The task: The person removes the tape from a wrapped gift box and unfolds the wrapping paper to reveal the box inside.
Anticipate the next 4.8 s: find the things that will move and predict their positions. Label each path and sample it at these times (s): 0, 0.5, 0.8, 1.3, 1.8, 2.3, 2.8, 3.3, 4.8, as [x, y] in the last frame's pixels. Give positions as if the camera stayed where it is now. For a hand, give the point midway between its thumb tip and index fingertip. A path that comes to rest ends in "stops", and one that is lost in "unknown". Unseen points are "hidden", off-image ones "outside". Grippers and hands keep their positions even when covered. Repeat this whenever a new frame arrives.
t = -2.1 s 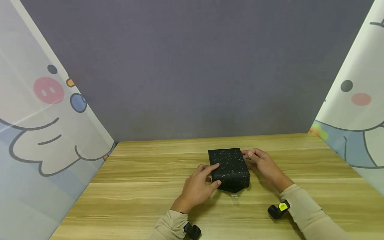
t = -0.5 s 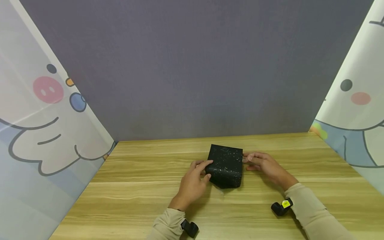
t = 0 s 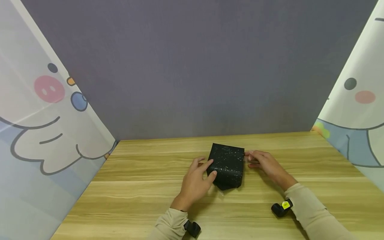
black speckled wrapping paper: [226, 165] [222, 166] [223, 167] [225, 169] [228, 170] stops
purple gift box: [226, 164] [222, 166] [223, 166] [225, 168] [228, 170] stops
right hand: [251, 158] [247, 160] [245, 161] [247, 165] [247, 165] [244, 163] [240, 163] [239, 164] [241, 167]

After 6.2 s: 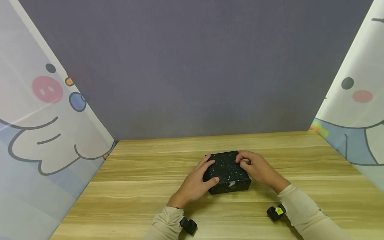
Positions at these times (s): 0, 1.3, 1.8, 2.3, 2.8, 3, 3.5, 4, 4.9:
right hand: [240, 165] [235, 164] [236, 164] [237, 164] [239, 164] [240, 164] [242, 163] [241, 159] [243, 157]

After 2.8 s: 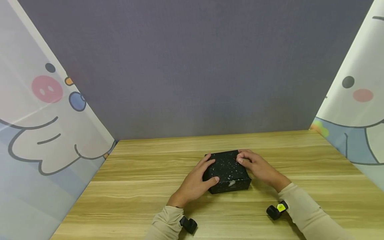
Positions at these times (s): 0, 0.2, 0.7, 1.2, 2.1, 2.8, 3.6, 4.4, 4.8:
right hand: [240, 164] [241, 164] [243, 163] [242, 159] [243, 156] [244, 158] [249, 157] [256, 155] [256, 154]

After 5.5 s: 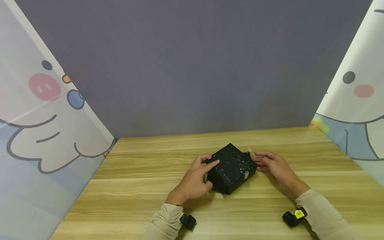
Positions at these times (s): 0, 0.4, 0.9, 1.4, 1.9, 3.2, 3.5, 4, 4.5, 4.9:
purple gift box: [229, 168] [232, 166] [233, 167] [233, 168] [232, 168] [236, 165] stops
left hand: [214, 173] [220, 175] [223, 178] [230, 180] [231, 182] [234, 177] [232, 175] [221, 165] [210, 163] [195, 159]
right hand: [259, 156] [258, 160] [255, 161] [254, 160] [253, 159] stops

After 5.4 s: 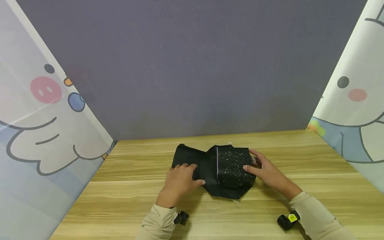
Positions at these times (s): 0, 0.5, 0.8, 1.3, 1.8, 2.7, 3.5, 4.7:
black speckled wrapping paper: [216, 171] [216, 173] [214, 174] [211, 174] [211, 174] [215, 176] [230, 185] [234, 188]
left hand: [199, 177] [202, 185] [212, 184] [217, 185] [221, 187] [220, 186] [197, 185] [186, 180]
right hand: [250, 159] [250, 159] [244, 161] [234, 171] [241, 165] [264, 152] [277, 176] [273, 179]

